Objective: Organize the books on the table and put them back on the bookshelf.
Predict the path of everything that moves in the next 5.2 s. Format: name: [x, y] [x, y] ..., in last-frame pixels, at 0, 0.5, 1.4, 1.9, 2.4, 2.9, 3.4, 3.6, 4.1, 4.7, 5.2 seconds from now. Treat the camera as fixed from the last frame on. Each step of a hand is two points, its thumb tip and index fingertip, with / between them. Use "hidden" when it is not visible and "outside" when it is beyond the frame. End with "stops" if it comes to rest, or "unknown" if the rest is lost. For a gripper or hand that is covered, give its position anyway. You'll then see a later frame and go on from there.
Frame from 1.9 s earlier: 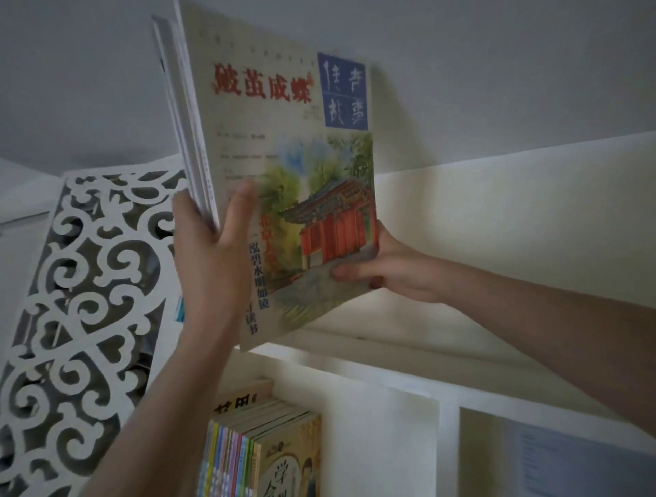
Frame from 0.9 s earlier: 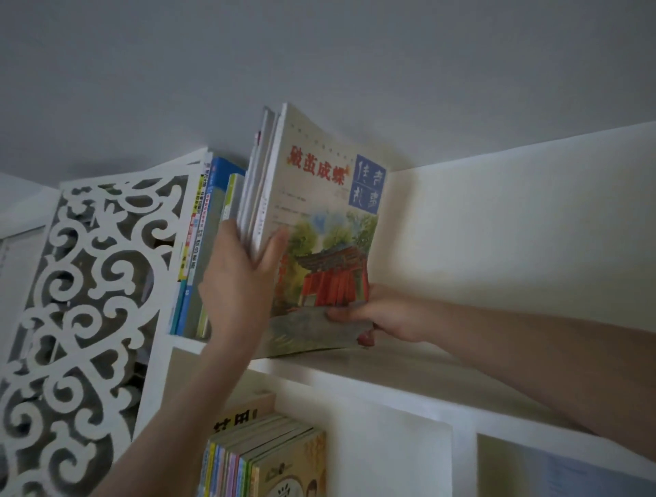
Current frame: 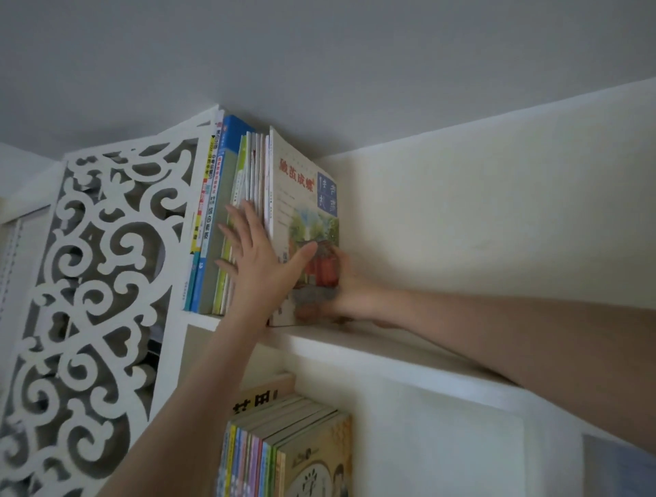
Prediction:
bunch of magazines with red temple cover: [292, 234] [295, 232] [335, 300] stops
bunch of Reader magazines with horse cover: hidden hidden hidden hidden hidden hidden hidden hidden hidden [348, 78] [293, 223]
left hand: [315, 239]/[242, 195] [282, 263]/[265, 200] outside unknown
right hand: [286, 315]/[325, 244] [307, 312]/[345, 255] unknown

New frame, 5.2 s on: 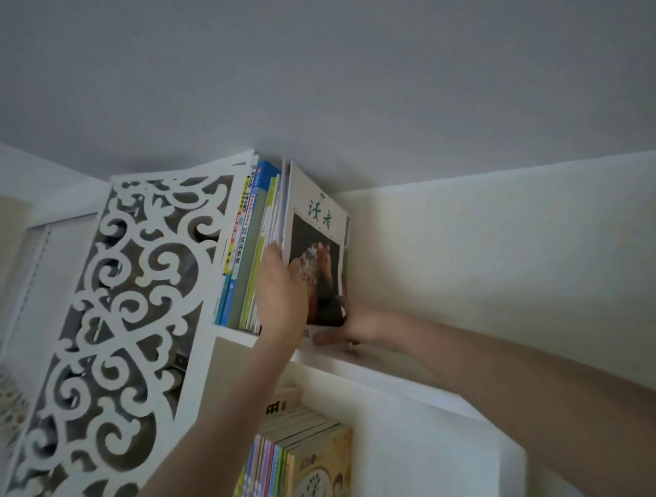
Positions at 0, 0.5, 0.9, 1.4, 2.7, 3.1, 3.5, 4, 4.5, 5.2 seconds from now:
bunch of Reader magazines with horse cover: [313, 256] [321, 260] [332, 265] [313, 255] stops
left hand: [292, 259]/[281, 241] [320, 276]/[280, 227] [323, 290]/[288, 236] outside unknown
right hand: [316, 340]/[320, 310] [315, 335]/[341, 284] [362, 323]/[363, 301] outside unknown

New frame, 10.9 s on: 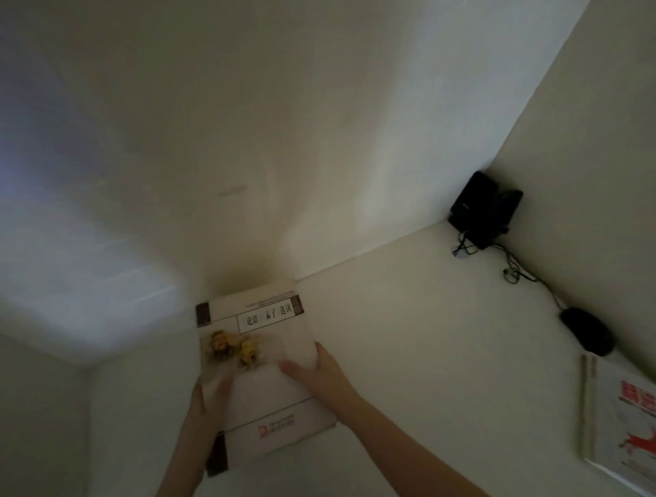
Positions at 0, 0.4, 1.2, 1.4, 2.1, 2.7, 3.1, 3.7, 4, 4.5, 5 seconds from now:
stack of books with white Analects cover: [264, 374] [285, 376] [401, 375] [414, 379] [405, 383] stops
stack of books with yellow-green sunflower cover: hidden [259, 373] [259, 373] [259, 373] [260, 373] [271, 383] [271, 382] [279, 398] [359, 367] [428, 379] [422, 374]
left hand: [229, 363]/[219, 369] [255, 371]/[211, 367] [378, 373]/[353, 360] [390, 382]/[359, 356] [246, 346]/[209, 361] [254, 368]/[232, 370] [258, 370]/[222, 369] [261, 374]/[232, 375] [339, 341]/[303, 335] [400, 345]/[355, 338] [373, 326]/[368, 337]
right hand: [280, 359]/[296, 341] [301, 372]/[310, 355] [414, 382]/[412, 378] [425, 383]/[428, 378] [273, 368]/[312, 330] [283, 391]/[303, 355] [286, 391]/[303, 357] [295, 417]/[304, 385] [382, 391]/[378, 362] [448, 399]/[443, 378] [437, 358]/[431, 361]

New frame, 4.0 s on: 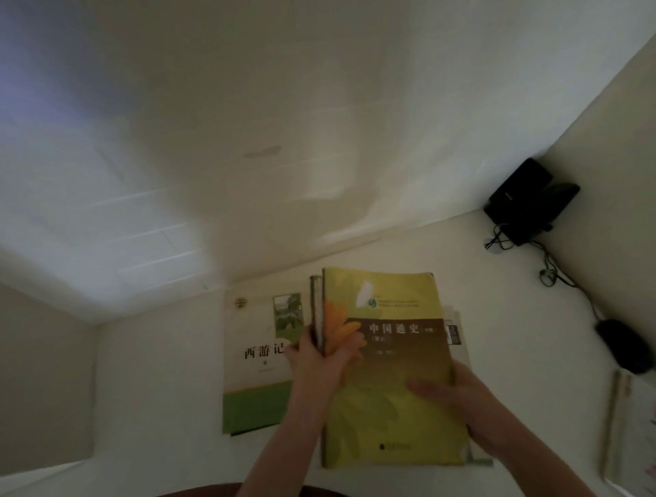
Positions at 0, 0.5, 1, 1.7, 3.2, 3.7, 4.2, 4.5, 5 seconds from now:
stack of books with yellow-green sunflower cover: [387, 366] [460, 386] [454, 380] [451, 386] [451, 386] hidden hidden hidden hidden
stack of books with cream and green Journey to the West cover: [269, 354] [269, 354] [269, 354] [274, 356] [206, 293] hidden hidden hidden hidden
left hand: [364, 333]/[322, 319] [429, 343]/[376, 328] [402, 320]/[390, 329] [248, 362]/[216, 361] [136, 305]/[6, 253] unknown
right hand: [410, 395]/[403, 359] [478, 409]/[468, 382] [467, 361]/[456, 361] [283, 367]/[308, 333] [262, 309]/[264, 232] unknown

